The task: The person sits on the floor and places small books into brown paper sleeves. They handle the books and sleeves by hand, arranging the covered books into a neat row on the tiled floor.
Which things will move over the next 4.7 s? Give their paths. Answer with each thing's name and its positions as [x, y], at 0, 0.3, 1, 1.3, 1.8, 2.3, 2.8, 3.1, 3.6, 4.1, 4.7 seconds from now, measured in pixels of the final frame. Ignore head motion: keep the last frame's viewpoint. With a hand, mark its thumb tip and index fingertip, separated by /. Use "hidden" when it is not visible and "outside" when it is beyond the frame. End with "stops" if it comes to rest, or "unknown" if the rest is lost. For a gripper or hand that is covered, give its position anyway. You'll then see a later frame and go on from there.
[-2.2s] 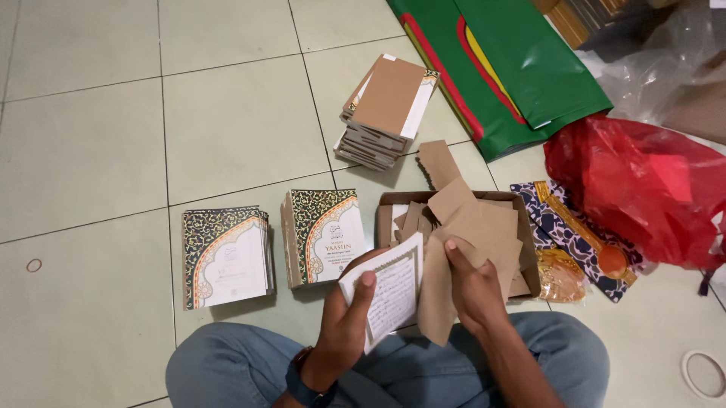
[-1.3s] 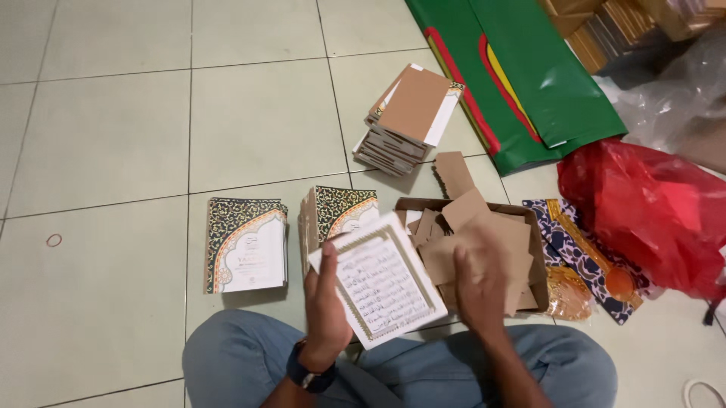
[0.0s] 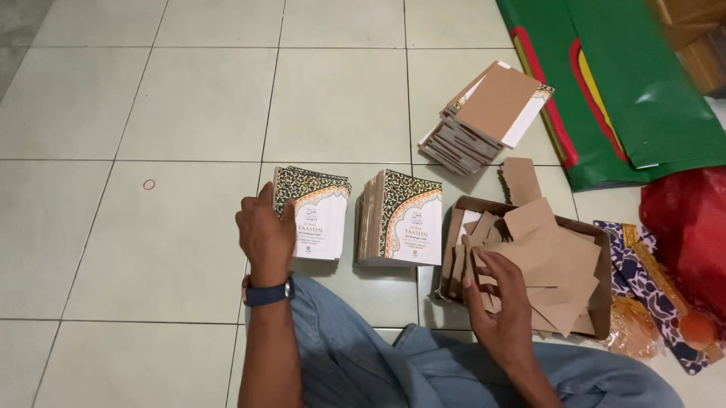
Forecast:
Yaasiin booklet: [503, 104] [503, 104] [507, 98] [573, 167] [571, 257] [523, 271] [495, 266] [487, 274] [494, 281] [495, 283] [468, 259]
brown paper sheet: hidden hidden hidden hidden hidden hidden [529, 278] [540, 291] [551, 299] [554, 300] [537, 258]
left hand: [288, 203]/[269, 184] [301, 206]/[281, 194] [300, 199]/[284, 176] [293, 198]/[281, 172] [287, 189]/[259, 167] [498, 300]/[540, 247] [484, 278]/[497, 271] [465, 263]/[476, 265] [468, 262]/[480, 256] [467, 264]/[482, 259] [446, 258]/[448, 250]
right hand: [469, 282]/[478, 251] [462, 253]/[470, 222] [500, 137]/[497, 117] [620, 176]/[596, 195] [610, 276]/[601, 269] [555, 281]/[521, 280] [513, 293]/[527, 264] [546, 270]/[536, 283] [554, 273]/[543, 273] [558, 272]/[547, 267] [519, 277]/[511, 289]

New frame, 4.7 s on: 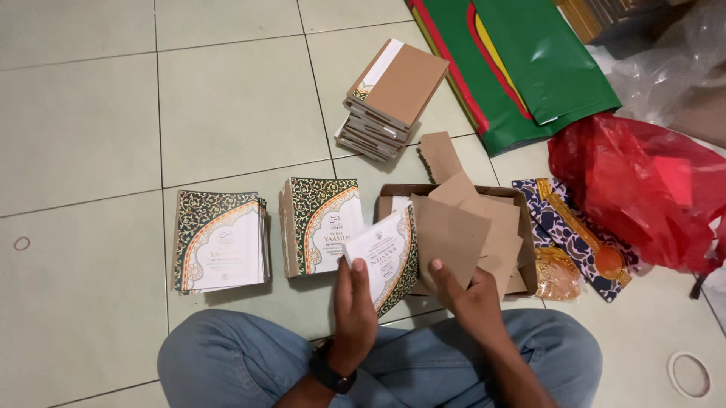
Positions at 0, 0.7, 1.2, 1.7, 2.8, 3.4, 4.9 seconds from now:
Yaasiin booklet: [383, 258] [387, 264] [371, 254] [374, 260] [405, 288] [399, 291] [369, 276]
brown paper sheet: [449, 241] [458, 245] [474, 240] [467, 231] [467, 231] [467, 231] hidden
brown paper sheet: hidden hidden hidden hidden [436, 274] [457, 282] [465, 234]
left hand: [359, 263]/[365, 250] [347, 255]/[359, 233] [330, 257]/[338, 234] [339, 275]/[330, 241] [401, 284]/[392, 309] [373, 275]/[387, 270] [318, 270]/[338, 254]
right hand: [438, 263]/[434, 275] [451, 256]/[448, 249] [460, 245]/[455, 239] [440, 252]/[512, 210] [426, 288]/[429, 263] [456, 254]/[450, 264] [451, 248]/[441, 253]

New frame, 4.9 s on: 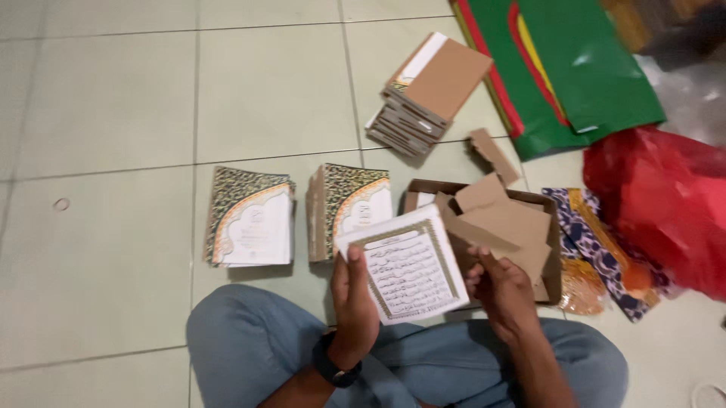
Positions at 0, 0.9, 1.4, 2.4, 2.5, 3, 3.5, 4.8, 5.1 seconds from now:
Yaasiin booklet: [403, 265] [322, 227] [249, 213] stops
Yaasiin booklet: [440, 77] [440, 77] [440, 77] [440, 82] [444, 95] [424, 239] [435, 255] [425, 265] [422, 262]
brown paper sheet: hidden hidden hidden hidden hidden hidden [488, 259] [515, 269] [519, 262]
left hand: [353, 254]/[372, 241] [278, 236]/[278, 184] [225, 209]/[206, 185] [234, 200]/[207, 182] [230, 198]/[198, 178] [395, 206]/[398, 200] [429, 274]/[441, 260] [402, 256]/[413, 244] [396, 261]/[405, 248]
right hand: [482, 248]/[470, 252] [377, 320]/[375, 281] [415, 284]/[424, 256] [433, 134]/[433, 98] [436, 141]/[430, 109] [430, 293]/[418, 265] [459, 247]/[459, 279] [487, 239]/[485, 234] [489, 238]/[480, 230]

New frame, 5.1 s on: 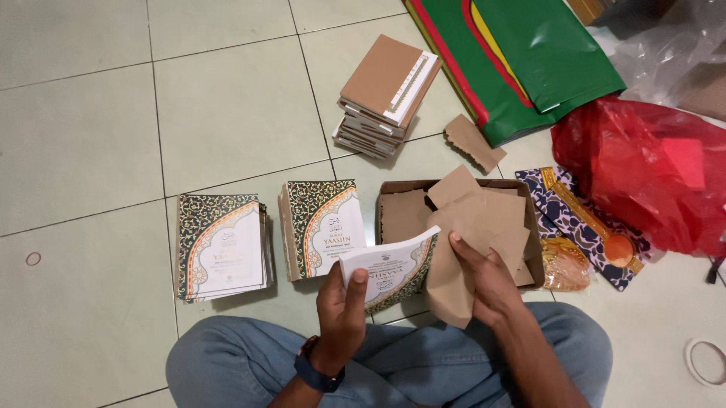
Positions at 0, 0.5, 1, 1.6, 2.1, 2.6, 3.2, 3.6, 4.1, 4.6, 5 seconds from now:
Yaasiin booklet: [388, 270] [353, 268] [373, 268] [419, 279] [395, 284] [386, 268] [396, 279] [395, 279] [395, 281] [362, 285] [350, 270]
brown paper sheet: [459, 266] [456, 249] [452, 233] [452, 233] [452, 233] [452, 233] [452, 233] [452, 233] [452, 233] hidden hidden
brown paper sheet: hidden hidden hidden [434, 277] [429, 268] [449, 260] [456, 265] [456, 268] [460, 263] [465, 248] [429, 213]
left hand: [360, 274]/[371, 258] [316, 272]/[327, 250] [339, 259]/[339, 232] [388, 284]/[390, 300] [391, 285]/[402, 282] [365, 272]/[372, 261] [380, 280]/[382, 258] [378, 280]/[378, 256] [370, 283]/[375, 265] [321, 288]/[324, 265] [300, 266]/[306, 236]
right hand: [453, 235]/[446, 227] [458, 228]/[454, 226] [459, 229]/[527, 198] [452, 255]/[456, 229] [414, 267]/[417, 224] [441, 245]/[438, 264] [438, 244]/[438, 245] [438, 243]/[439, 242] [452, 235]/[457, 229] [469, 222]/[473, 231] [480, 221]/[529, 215]

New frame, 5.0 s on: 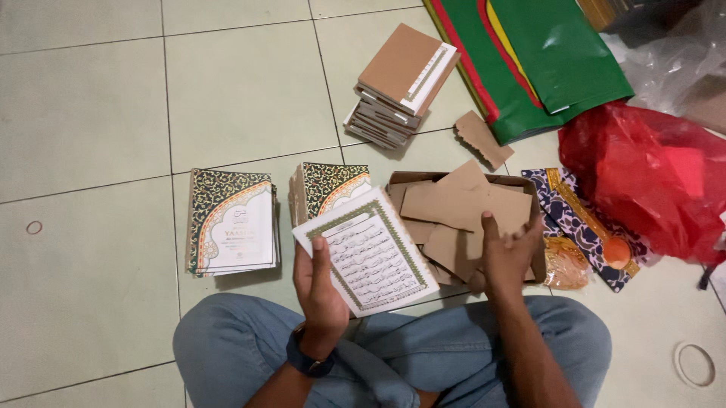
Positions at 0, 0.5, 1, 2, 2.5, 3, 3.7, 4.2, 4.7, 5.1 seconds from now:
Yaasiin booklet: [365, 252] [413, 234] [278, 218] [229, 216] stops
Yaasiin booklet: [408, 68] [408, 68] [408, 68] [402, 63] [441, 104] [417, 256] [408, 276] [404, 272] [400, 275] [396, 270]
left hand: [318, 244]/[322, 216] [379, 260]/[360, 230] [239, 216]/[224, 191] [200, 207]/[169, 193] [339, 239]/[341, 219] [424, 294]/[425, 251] [392, 277]/[404, 259] [399, 252]/[397, 248] [394, 252]/[391, 247] [387, 247]/[385, 244]
right hand: [491, 213]/[538, 211] [448, 263]/[449, 254] [386, 284]/[392, 250] [390, 122]/[402, 75] [473, 133]/[470, 135] [447, 277]/[432, 260] [451, 256]/[471, 296] [468, 254]/[461, 254] [466, 254]/[461, 245] [469, 252]/[464, 242]

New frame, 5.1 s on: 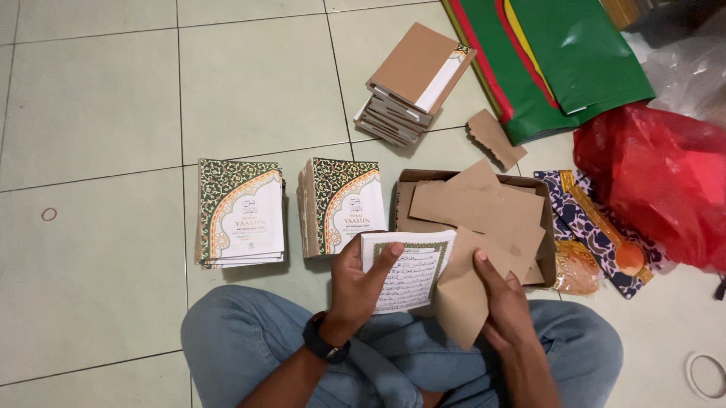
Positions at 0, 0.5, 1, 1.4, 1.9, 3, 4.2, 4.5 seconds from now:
Yaasiin booklet: [406, 270] [397, 259] [390, 263] [378, 254] [366, 246] [449, 277] [409, 274] [404, 272]
brown paper sheet: [467, 286] [461, 270] [466, 272] [467, 261] [495, 251] [502, 235] stops
left hand: [397, 246]/[395, 243] [387, 242]/[384, 234] [379, 238]/[377, 227] [359, 235]/[358, 229] [329, 222]/[332, 213] [418, 268]/[435, 259] [386, 252]/[392, 268] [368, 250]/[385, 247]
right hand: [480, 253]/[475, 243] [453, 259]/[451, 254] [458, 259]/[457, 247] [468, 253]/[467, 239] [498, 238]/[498, 248] [464, 264]/[481, 247] [468, 253]/[461, 253] [475, 250]/[470, 243]

